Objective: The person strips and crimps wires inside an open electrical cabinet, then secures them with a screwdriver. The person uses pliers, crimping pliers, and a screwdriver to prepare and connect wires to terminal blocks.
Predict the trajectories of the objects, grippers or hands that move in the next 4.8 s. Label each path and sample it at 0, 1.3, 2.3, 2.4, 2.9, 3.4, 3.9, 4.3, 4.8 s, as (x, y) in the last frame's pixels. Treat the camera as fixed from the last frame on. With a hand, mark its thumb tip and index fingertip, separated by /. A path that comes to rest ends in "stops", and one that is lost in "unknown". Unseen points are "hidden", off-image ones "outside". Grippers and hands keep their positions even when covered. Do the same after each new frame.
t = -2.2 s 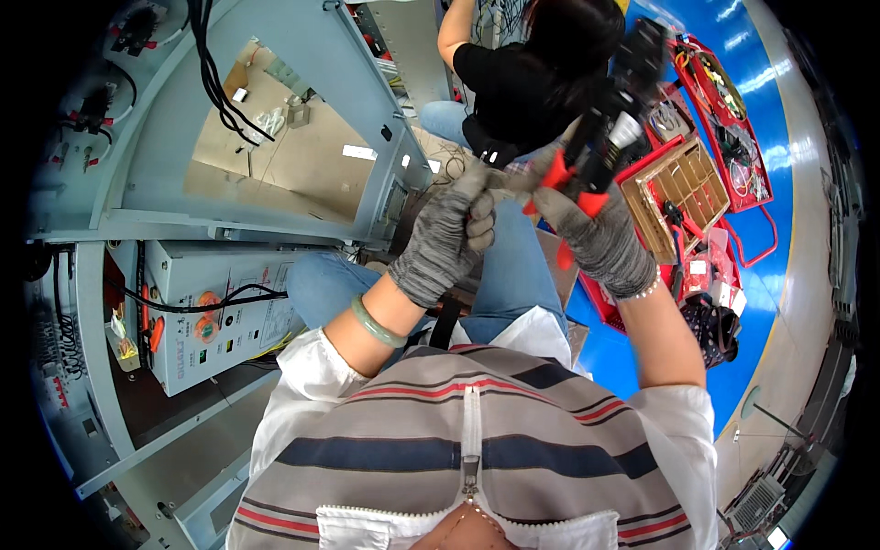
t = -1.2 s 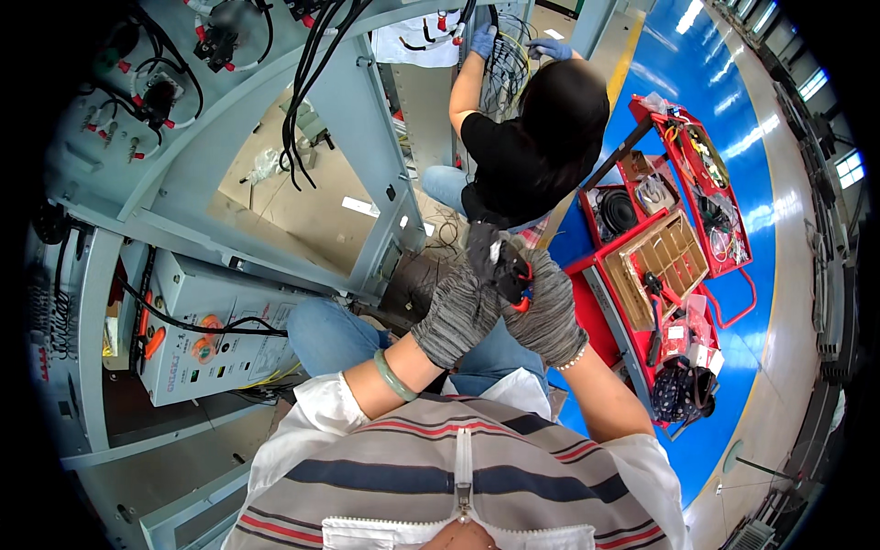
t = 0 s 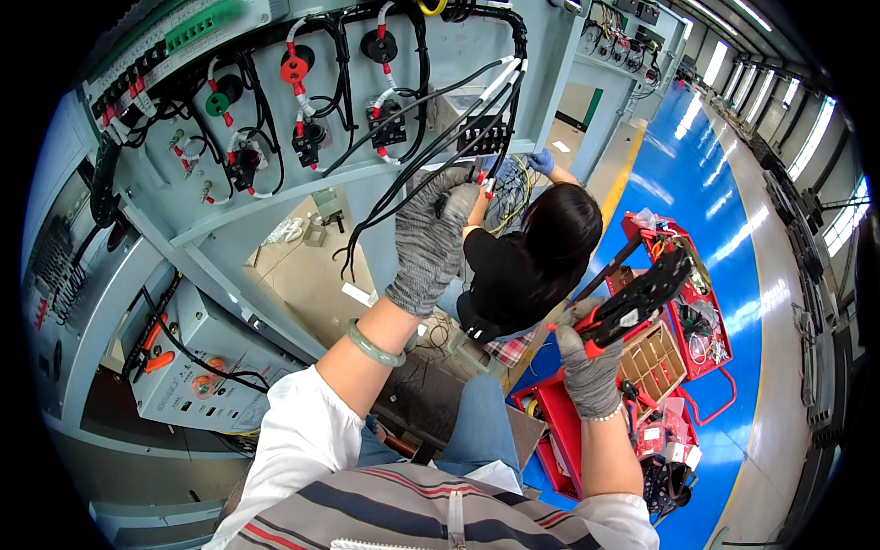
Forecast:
black crimping pliers with red handles: (633, 305) (617, 105) (591, 89) (593, 85) (576, 85) (584, 107) (586, 209) stops
small red crimp terminal: (551, 327) (537, 151) (529, 163) (529, 162) (531, 171) (523, 175) (525, 172) (527, 170) (524, 178)
bunch of black wires with white sleeves and red tips: (484, 181) (521, 174) (520, 180) (520, 180) (524, 187) stops
left hand: (471, 191)/(472, 178) (514, 185)/(522, 168) (521, 186)/(526, 173) (521, 185)/(525, 172) (527, 191)/(529, 178) (521, 191)/(525, 174) (520, 188)/(525, 173) (518, 189)/(524, 173) (519, 195)/(520, 180)
right hand: (563, 328)/(577, 313) (559, 146)/(549, 135) (545, 151)/(550, 136) (545, 151)/(549, 136) (546, 159)/(552, 133) (566, 185)/(590, 120) (618, 271)/(615, 192) (619, 268)/(616, 192) (609, 254)/(607, 199)

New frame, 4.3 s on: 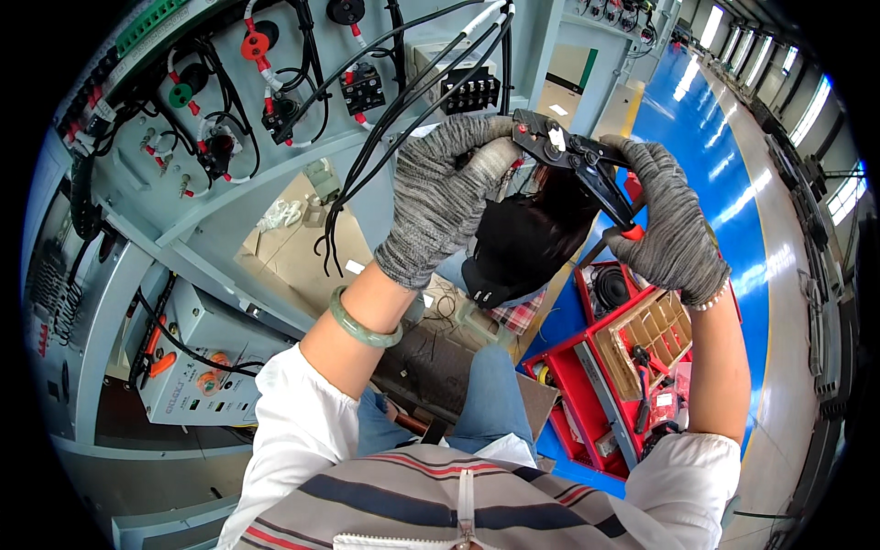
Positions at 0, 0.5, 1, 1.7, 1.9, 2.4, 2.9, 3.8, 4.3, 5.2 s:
black crimping pliers with red handles: (584, 165) (582, 167) (575, 163) (565, 175) (577, 162) (536, 267) (479, 282) (560, 237) (629, 185) (601, 90)
small red crimp terminal: (521, 128) (520, 137) (514, 126) (505, 128) (489, 128) (458, 138) (458, 138) hidden hidden hidden
small red crimp terminal: hidden hidden hidden hidden hidden (472, 296) hidden hidden (549, 217) (525, 126)
bunch of black wires with white sleeves and red tips: (512, 151) (512, 148) (509, 149) (501, 147) (492, 144) (467, 146) (467, 146) (467, 146) (484, 154) (517, 153)
left hand: (512, 146)/(517, 129) (513, 153)/(513, 137) (505, 146)/(507, 133) (499, 149)/(500, 137) (485, 146)/(485, 128) (435, 251)/(483, 247) (459, 267)/(488, 244) (490, 278)/(497, 276) (457, 160)/(465, 148) (505, 156)/(513, 143)
right hand: (627, 229)/(620, 147) (616, 214)/(611, 156) (611, 222)/(601, 144) (597, 234)/(591, 177) (607, 225)/(607, 151) (539, 301)/(545, 276) (483, 307)/(490, 254) (514, 279)/(522, 265) (565, 210)/(574, 195) (544, 110)/(545, 102)

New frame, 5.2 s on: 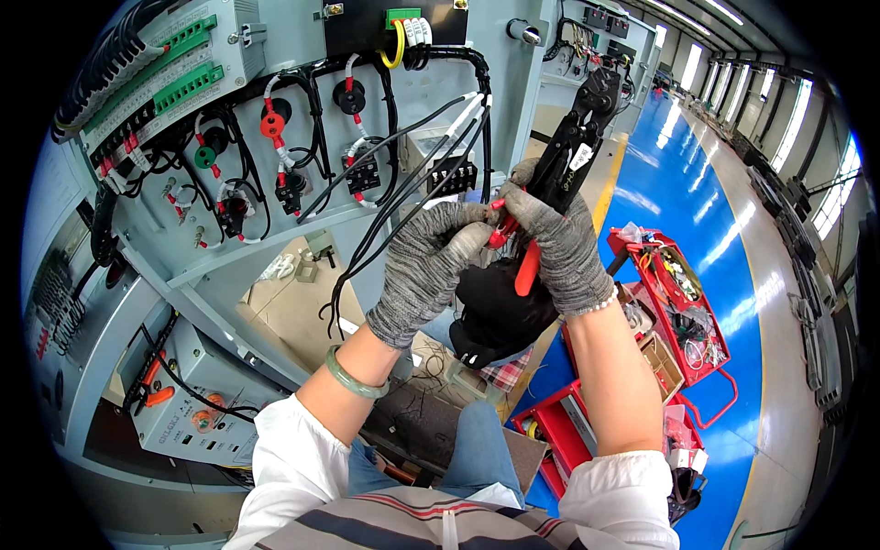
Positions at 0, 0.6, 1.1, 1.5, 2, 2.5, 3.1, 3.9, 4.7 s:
black crimping pliers with red handles: (564, 168) (548, 146) (543, 144) (571, 225) (556, 232) (557, 236) (548, 252) (545, 246) (608, 423)
small red crimp terminal: (498, 205) (496, 214) (494, 221) (489, 217) (491, 218) (493, 221) (489, 225) (491, 214) (439, 214)
bunch of black wires with white sleeves and red tips: (492, 228) (493, 229) (491, 233) (489, 231) (490, 233) (492, 237) (489, 240) (487, 234) (450, 226)
left hand: (482, 231)/(489, 219) (491, 235)/(494, 221) (489, 233)/(491, 220) (483, 230)/(488, 215) (486, 231)/(488, 215) (488, 232)/(492, 216) (487, 234)/(489, 222) (487, 235)/(487, 219) (413, 217)/(422, 204)
right hand: (514, 191)/(516, 182) (506, 202)/(508, 185) (506, 214)/(509, 178) (595, 267)/(593, 210) (588, 278)/(578, 209) (584, 277)/(575, 214) (577, 294)/(565, 256) (574, 286)/(566, 242) (597, 432)/(592, 427)

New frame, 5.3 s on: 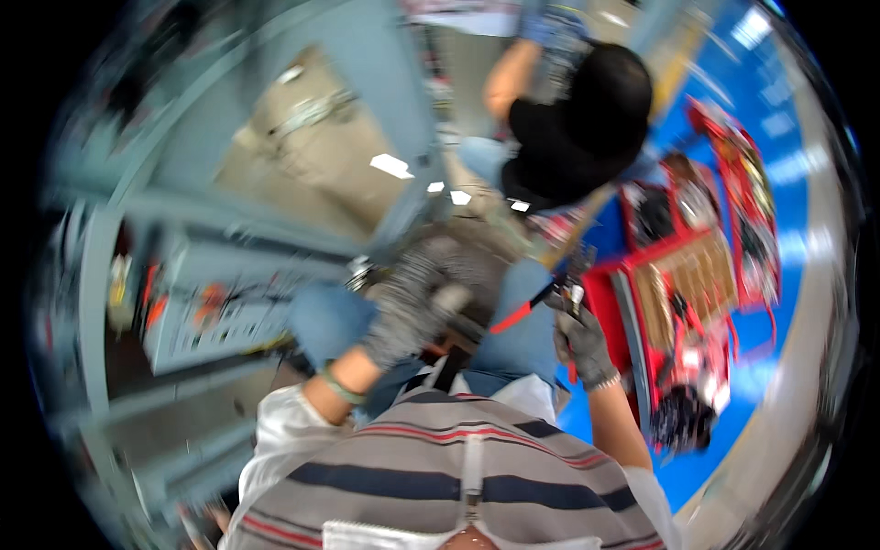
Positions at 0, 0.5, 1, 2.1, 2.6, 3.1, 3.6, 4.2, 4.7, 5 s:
black crimping pliers with red handles: (561, 291) (307, 382) (302, 429) hidden hidden hidden hidden hidden hidden hidden
green and orange screwdriver: hidden (363, 457) (363, 457) (385, 273) (626, 227) (527, 50) outside outside outside outside
left hand: (458, 303)/(447, 251) (309, 417)/(306, 412) (306, 445)/(317, 447) (398, 327)/(382, 300) (477, 82)/(443, 26) (498, 41)/(481, 3) (518, 25)/outside (564, 18)/outside (567, 2)/outside (561, 7)/outside
right hand: (562, 316)/(550, 303) (392, 361)/(386, 340) (422, 343)/(420, 336) (388, 351)/(391, 302) (596, 244)/(604, 245) (507, 43)/(537, 11) outside outside outside outside

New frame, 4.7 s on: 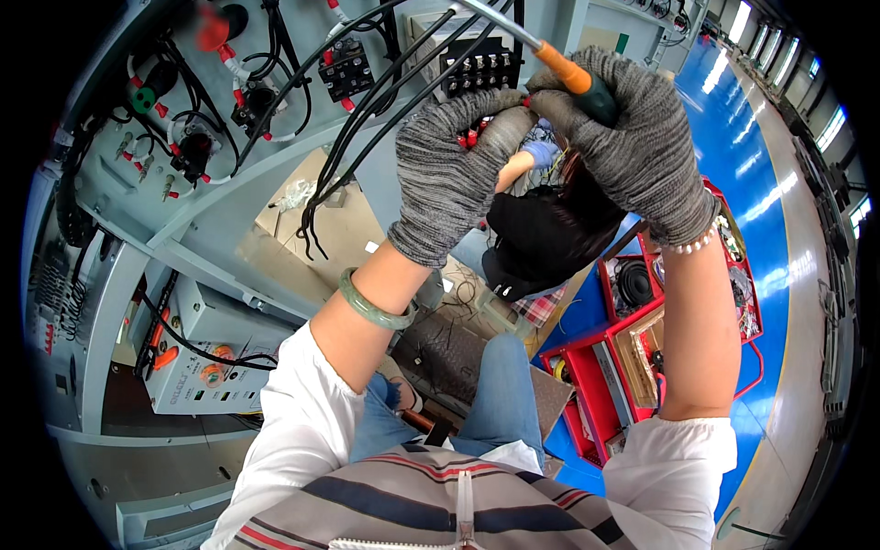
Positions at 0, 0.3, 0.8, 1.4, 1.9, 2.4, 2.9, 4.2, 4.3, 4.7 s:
green and orange screwdriver: (567, 70) (584, 56) (566, 69) (667, 91) (630, 216) (616, 199) (613, 188) (621, 120) stops
bunch of black wires with white sleeves and red tips: (484, 126) (490, 131) (495, 143) (482, 134) (482, 125) (476, 124) (472, 121) (478, 112) stops
left hand: (527, 126)/(515, 100) (524, 128)/(521, 102) (532, 136)/(521, 109) (515, 129)/(507, 106) (512, 121)/(495, 105) (499, 116)/(492, 104) (500, 110)/(486, 103) (498, 94)/(489, 93) stops
right hand: (542, 114)/(552, 86) (547, 107)/(547, 82) (549, 117)/(554, 89) (602, 136)/(605, 99) (651, 294)/(678, 250) (652, 291)/(675, 228) (709, 288)/(667, 214) (704, 236)/(760, 192) stops

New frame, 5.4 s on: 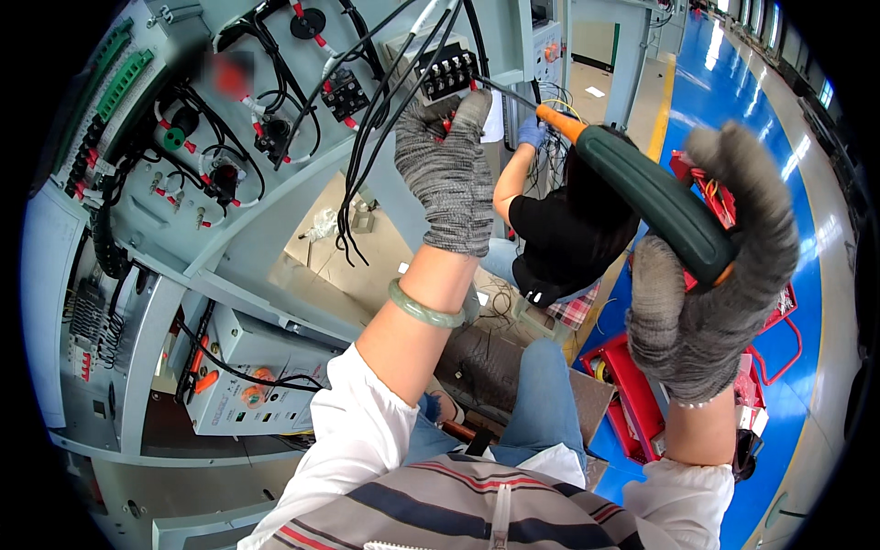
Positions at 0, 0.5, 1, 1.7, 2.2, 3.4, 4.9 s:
green and orange screwdriver: (567, 126) (570, 120) (563, 127) (557, 128) (709, 141) (570, 142) (560, 130)
left hand: (482, 96)/(463, 101) (480, 96)/(458, 96) (413, 72)/(435, 73) (412, 42)/(442, 56) (398, 93)/(441, 85) (426, 76)/(441, 64) (413, 77)/(440, 66)
right hand: (643, 213)/(687, 145) (634, 214)/(690, 135) (630, 226)/(666, 146) (628, 196)/(634, 152) (734, 229)/(720, 185) (651, 203)/(655, 165) (648, 212)/(657, 172)

